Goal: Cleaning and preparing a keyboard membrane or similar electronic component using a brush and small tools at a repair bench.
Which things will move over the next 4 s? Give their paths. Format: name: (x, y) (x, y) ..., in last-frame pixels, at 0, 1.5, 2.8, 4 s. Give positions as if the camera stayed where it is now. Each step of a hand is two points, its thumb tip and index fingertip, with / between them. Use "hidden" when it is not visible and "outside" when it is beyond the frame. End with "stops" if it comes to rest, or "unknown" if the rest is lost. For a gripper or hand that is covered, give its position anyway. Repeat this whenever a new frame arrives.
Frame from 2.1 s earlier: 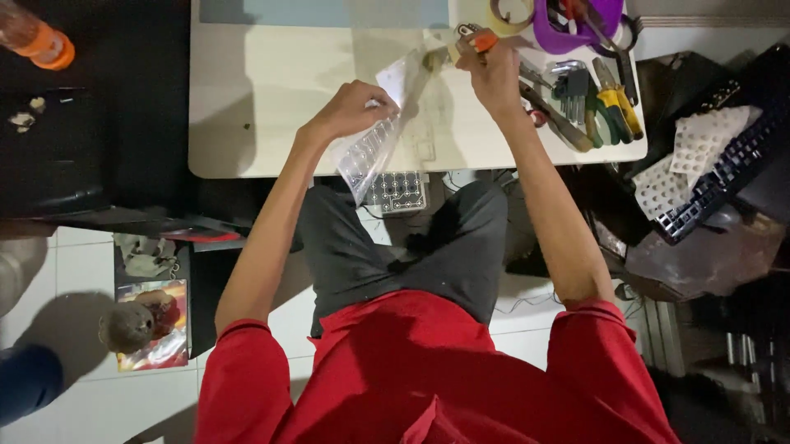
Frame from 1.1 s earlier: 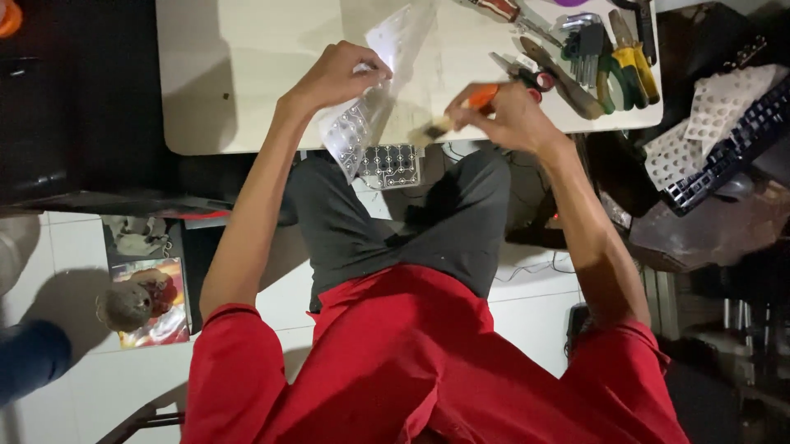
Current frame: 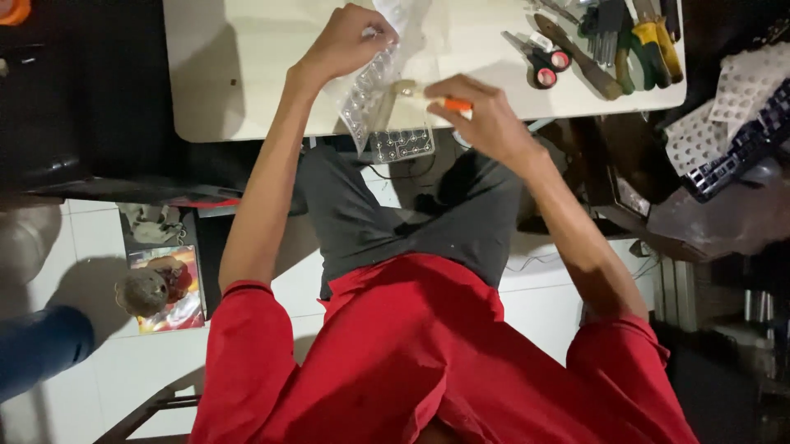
transparent keyboard membrane: (388, 64) (380, 34) (364, 43) (367, 56)
paintbrush with orange-tipped handle: (434, 99) (460, 63) (429, 79) (455, 120)
left hand: (392, 36)/(397, 42) (377, 25)/(383, 23) (377, 98)/(354, 62) (366, 102)/(343, 80)
right hand: (433, 109)/(425, 96) (476, 60)/(464, 52) (433, 74)/(427, 86) (460, 109)/(458, 107)

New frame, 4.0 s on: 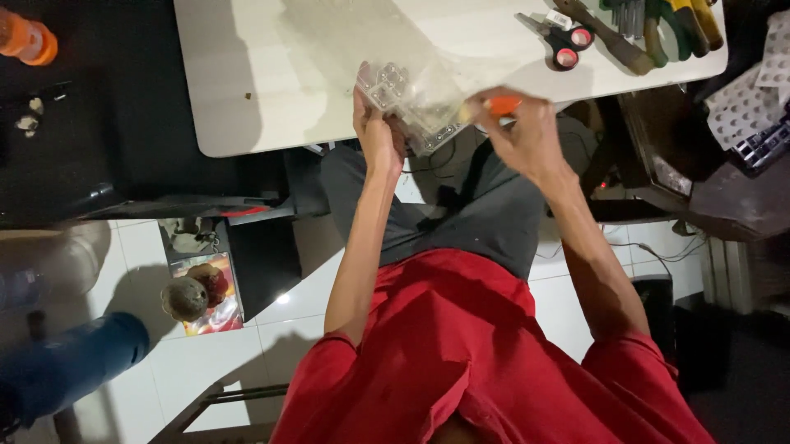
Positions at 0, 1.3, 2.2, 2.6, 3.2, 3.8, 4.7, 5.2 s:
transparent keyboard membrane: (377, 55) (356, 84) (369, 119) (378, 134) (388, 145) (419, 211) (421, 193) (423, 136)
paintbrush with orange-tipped handle: (472, 111) (510, 70) stops
left hand: (379, 103)/(354, 82) (374, 154)/(372, 139) (355, 181)/(341, 170) (367, 166)/(374, 157) (366, 191)/(382, 158) (394, 193)/(418, 168) (379, 175)/(418, 150) (384, 133)/(385, 120)
right hand: (474, 104)/(472, 101) (389, 166)/(385, 130) (434, 172)/(435, 161) (452, 189)/(460, 163) (401, 172)/(408, 115) (427, 191)/(448, 157) unknown

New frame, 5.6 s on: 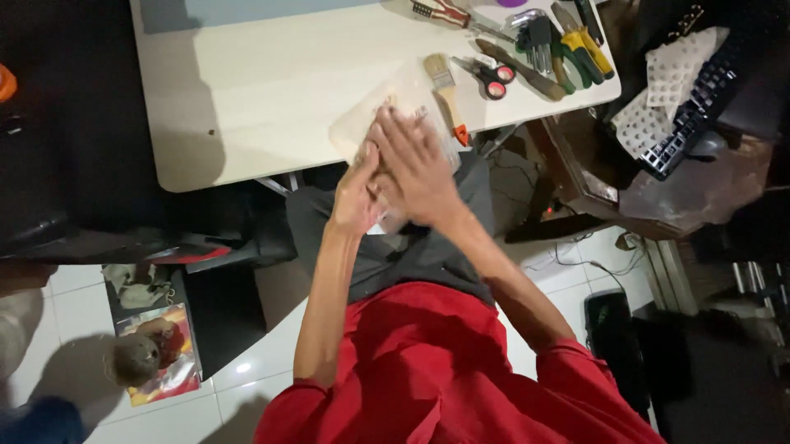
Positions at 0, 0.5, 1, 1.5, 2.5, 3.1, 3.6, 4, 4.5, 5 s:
transparent keyboard membrane: (393, 133) (384, 120) (380, 120) (390, 118) (315, 76) (373, 22) (346, 48) (173, 81) (350, 127) (424, 103)
left hand: (380, 129)/(386, 109) (350, 122)/(379, 105) (340, 114)/(372, 93) (373, 105)/(369, 132) outside outside outside (377, 4)/outside (392, 86)/(383, 68) (350, 111)/(404, 97)
right hand: (377, 168)/(384, 117) (352, 154)/(354, 105) (383, 103)/(398, 42) (429, 91)/(427, 124) (427, 191)/(412, 188) (406, 56)/outside (389, 137)/(390, 137) (423, 201)/(427, 192) (395, 114)/(405, 119) (468, 48)/(481, 41)

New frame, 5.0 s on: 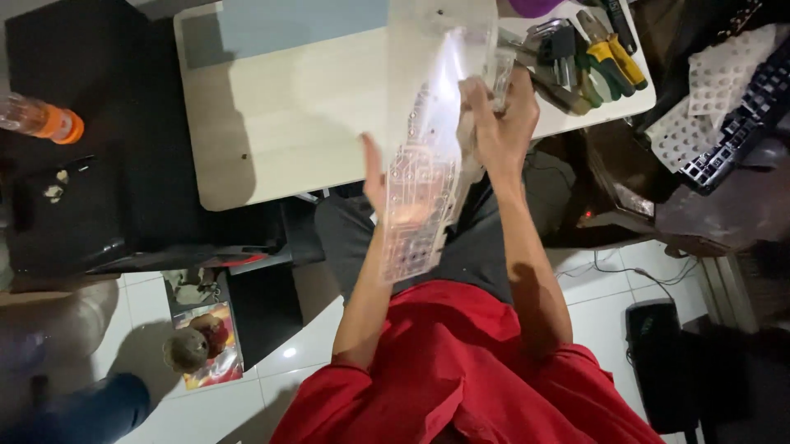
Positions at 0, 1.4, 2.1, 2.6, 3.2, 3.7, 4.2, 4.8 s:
transparent keyboard membrane: (434, 130) (414, 122) (368, 137) (455, 79) (417, 108) (420, 114) (389, 118) (354, 124)
left hand: (366, 137)/(418, 120) (408, 165)/(408, 137) (412, 184)/(428, 129) (432, 141)/(418, 94) (343, 135)/(365, 110) (305, 179)/(307, 177) (271, 156)/(270, 138) (269, 218)/(265, 207)
right hand: (472, 81)/(488, 71) (447, 68)/(455, 94) (420, 113)/(417, 105) (463, 98)/(419, 89) (450, 105)/(423, 95) (506, 82)/(503, 70) (513, 101)/(514, 86) (461, 104)/(474, 71)

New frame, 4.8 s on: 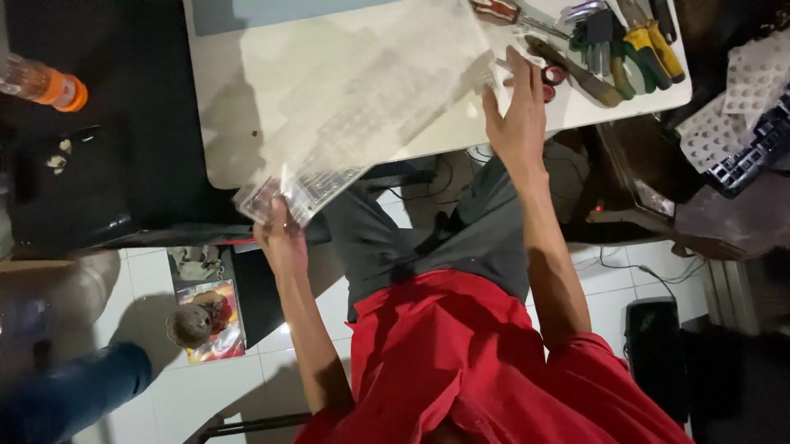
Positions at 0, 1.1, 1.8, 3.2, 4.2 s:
transparent keyboard membrane: (370, 105) (248, 77) (195, 86) (345, 107) (319, 137)
left hand: (278, 201)/(274, 188) (234, 184)/(234, 179) (208, 201)/(208, 193) (290, 209)/(290, 205) (289, 232)/(291, 216)
right hand: (486, 90)/(505, 54) (302, 196)/(304, 172) (275, 110)/(275, 64) (347, 251)/(319, 234) (310, 113)/(310, 59)

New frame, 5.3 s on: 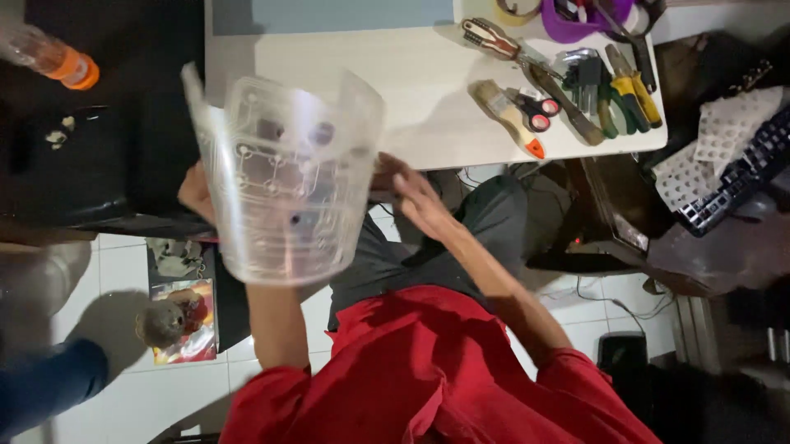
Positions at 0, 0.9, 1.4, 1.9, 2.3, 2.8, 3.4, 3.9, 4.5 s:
transparent keyboard membrane: (286, 173) (369, 89) (376, 101) (375, 84) (371, 82) (383, 104) (418, 167) (491, 181) (414, 143)
left hand: (253, 144)/(249, 141) (256, 32)/(250, 21) (306, 60)/(298, 23) (445, 150)/(463, 121) (439, 152)/(458, 117) (396, 80)/(388, 44) (295, 28)/outside (364, 88)/(349, 50) (382, 142)/(373, 133)
right hand: (399, 174)/(382, 152) (493, 153)/(492, 143) (439, 158)/(422, 156) (447, 173)/(456, 169) (440, 163)/(424, 175) (450, 180)/(443, 214) (505, 249)/(501, 234) (567, 267)/(563, 251) (487, 222)/(482, 221)

